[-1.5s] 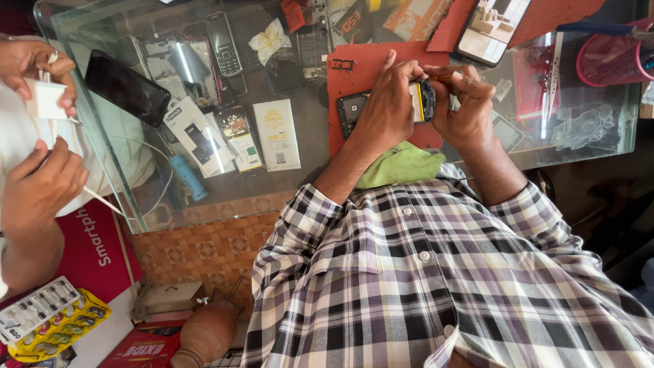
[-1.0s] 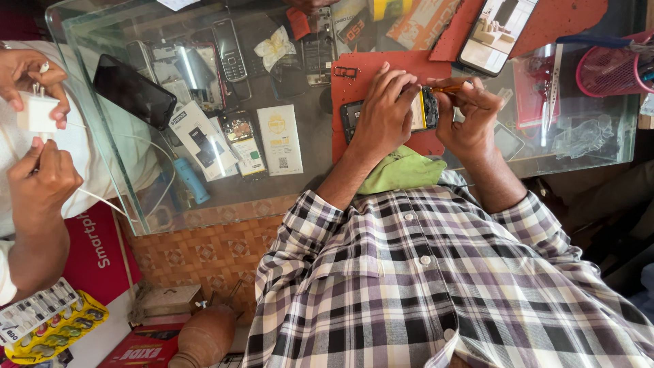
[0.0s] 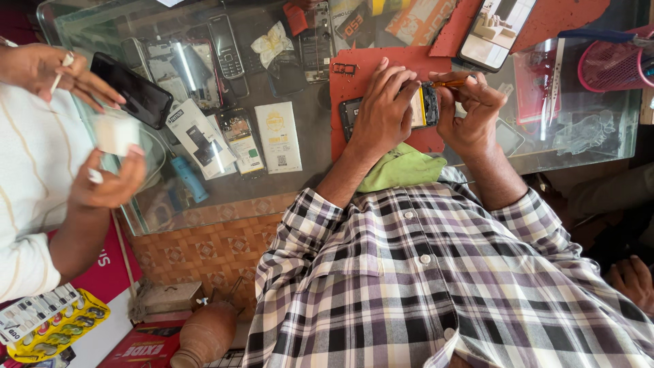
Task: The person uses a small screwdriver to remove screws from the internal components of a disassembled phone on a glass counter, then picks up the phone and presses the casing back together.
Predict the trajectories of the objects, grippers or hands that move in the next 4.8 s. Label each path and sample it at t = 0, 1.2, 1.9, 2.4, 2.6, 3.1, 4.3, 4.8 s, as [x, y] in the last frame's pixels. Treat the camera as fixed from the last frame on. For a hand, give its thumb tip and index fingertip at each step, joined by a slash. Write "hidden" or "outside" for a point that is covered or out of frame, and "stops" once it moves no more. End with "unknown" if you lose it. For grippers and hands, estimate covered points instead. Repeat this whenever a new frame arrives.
small orange screwdriver: [450, 84] [450, 80] [451, 81] [450, 81] [446, 76] [438, 77] [462, 76] [453, 113]
left hand: [407, 104]/[417, 80] [408, 105]/[419, 85] [406, 103]/[415, 84] [407, 105]/[418, 85] [395, 98]/[405, 80] [334, 89]/[330, 85] [407, 110]/[385, 92] [417, 116]/[398, 100]
right hand: [443, 88]/[467, 82] [444, 85]/[470, 79] [445, 86]/[470, 79] [442, 85]/[468, 80] [434, 84]/[465, 73] [424, 81]/[450, 66] [445, 88]/[481, 74] [438, 117]/[482, 111]

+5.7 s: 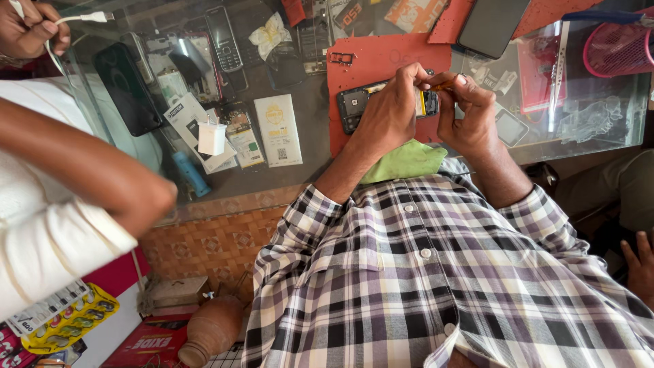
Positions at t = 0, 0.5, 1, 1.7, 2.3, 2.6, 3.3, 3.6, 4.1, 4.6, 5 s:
small orange screwdriver: [441, 87] [435, 82] [438, 80] [436, 73] [443, 76] [455, 87] [435, 97] [445, 82] [442, 81] [451, 72] [437, 70]
left hand: [412, 101]/[420, 73] [345, 71]/[346, 59] [344, 71]/[338, 70] [384, 90]/[377, 85] [389, 91]/[370, 71] [402, 96]/[377, 73] [415, 97]/[389, 72] [417, 99]/[415, 63] [414, 100]/[415, 67] [369, 74]/[368, 60] [351, 55]/[346, 54]
right hand: [443, 92]/[460, 76] [424, 86]/[451, 68] [422, 84]/[449, 67] [422, 80]/[447, 60] [430, 78]/[452, 63] [434, 94]/[475, 83] [433, 100]/[454, 93] [446, 87]/[462, 71] [445, 86]/[459, 72] [433, 77]/[463, 62] [427, 82]/[450, 65]

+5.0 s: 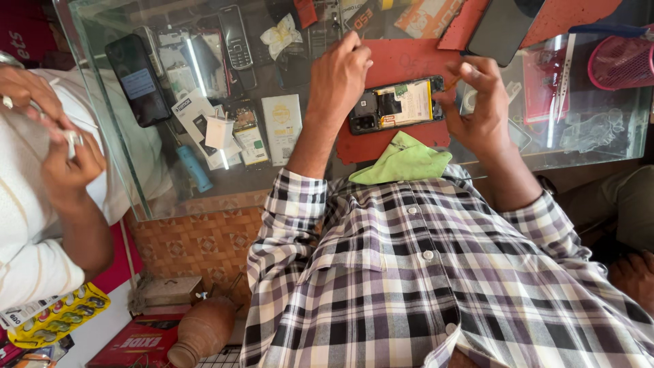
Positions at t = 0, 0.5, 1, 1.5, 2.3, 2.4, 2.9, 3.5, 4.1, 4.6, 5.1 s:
small orange screwdriver: [456, 79] [466, 81] [470, 85] [470, 84] [473, 110] [468, 111] [458, 112] [454, 114] [500, 117] [512, 125] [482, 150]
left hand: [369, 59]/[364, 58] [388, 64]/[380, 64] [397, 81]/[387, 64] [424, 108]/[404, 80] [433, 118]/[411, 96] [434, 116]/[414, 97] [423, 119]/[433, 94] [424, 122]/[433, 96] [437, 154]/[429, 154] [436, 152]/[435, 143] [435, 144]/[419, 126]
right hand: [444, 91]/[470, 74] [448, 90]/[483, 70] [455, 90]/[485, 77] [456, 85]/[482, 69] [454, 115]/[499, 111] [453, 115]/[492, 112] [456, 116]/[479, 108] [454, 118]/[480, 113] [480, 120]/[524, 118] [488, 130]/[541, 126] [461, 149]/[507, 160]

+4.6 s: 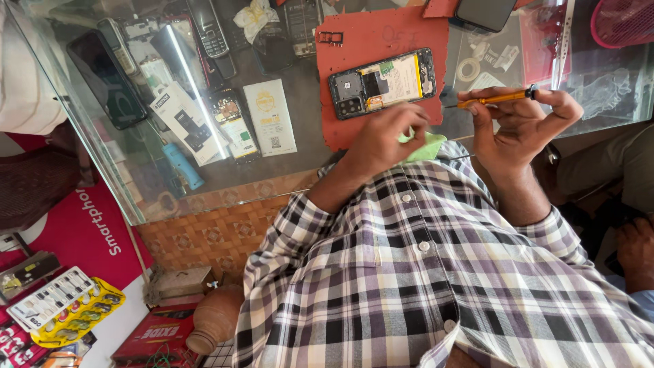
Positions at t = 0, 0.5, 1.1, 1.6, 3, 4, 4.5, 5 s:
small orange screwdriver: [498, 98] [466, 128] [433, 147] [424, 148] [438, 131] [408, 101] stops
left hand: [422, 132]/[420, 123] [419, 125]/[400, 108] [416, 130]/[408, 118] [405, 131]/[395, 121] [409, 123]/[405, 113] [402, 100]/[388, 74] stops
right hand: [473, 105]/[527, 97] [446, 129]/[492, 137] [427, 115]/[400, 101] [418, 142]/[434, 154] [426, 129]/[455, 129] [406, 102]/[420, 100] [406, 103]/[421, 98] [406, 102]/[423, 94]

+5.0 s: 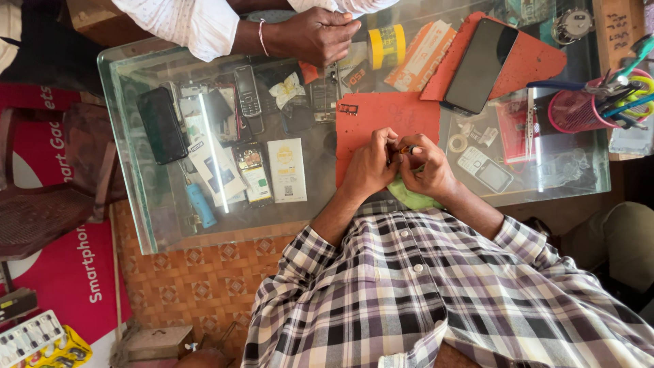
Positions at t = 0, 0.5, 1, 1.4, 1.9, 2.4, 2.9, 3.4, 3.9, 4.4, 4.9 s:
small orange screwdriver: [405, 149] [406, 146] [413, 142] [430, 131] [459, 123] [446, 130] [443, 134] [445, 133] [448, 136] [460, 130] [441, 135]
left hand: [399, 155]/[390, 133] [401, 153]/[389, 131] [395, 151]/[389, 127] [396, 151]/[397, 143] [396, 144]/[392, 141] [406, 145]/[402, 131] [408, 149]/[405, 137] [413, 151]/[409, 139] [414, 154]/[410, 142] [406, 148]/[402, 137] [410, 152]/[406, 140]
right hand: [403, 153]/[415, 144] [404, 152]/[420, 141] [409, 149]/[428, 137] [420, 140]/[450, 120] [445, 132]/[487, 115] [434, 139]/[471, 119] [433, 144]/[471, 122] [435, 145]/[470, 121] [439, 146]/[471, 122] [451, 139]/[487, 119] [434, 145]/[468, 124]

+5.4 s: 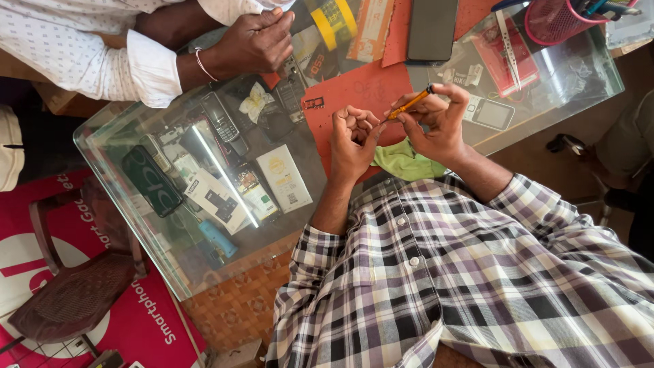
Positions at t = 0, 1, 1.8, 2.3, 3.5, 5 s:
small orange screwdriver: [408, 104] [437, 122] [590, 145] outside [383, 112] [508, 64]
disassembled phone with exposed battery: hidden hidden hidden [619, 149] [387, 115] [374, 102]
left hand: [382, 125]/[361, 113] [382, 127]/[364, 117] [406, 139]/[401, 136] [393, 134]/[388, 131] [306, 139]/[302, 136] [365, 113]/[352, 91]
right hand: [404, 115]/[431, 89] [431, 133]/[454, 115] outside [600, 179]/outside [394, 144]/[372, 90] [407, 106]/[394, 87]

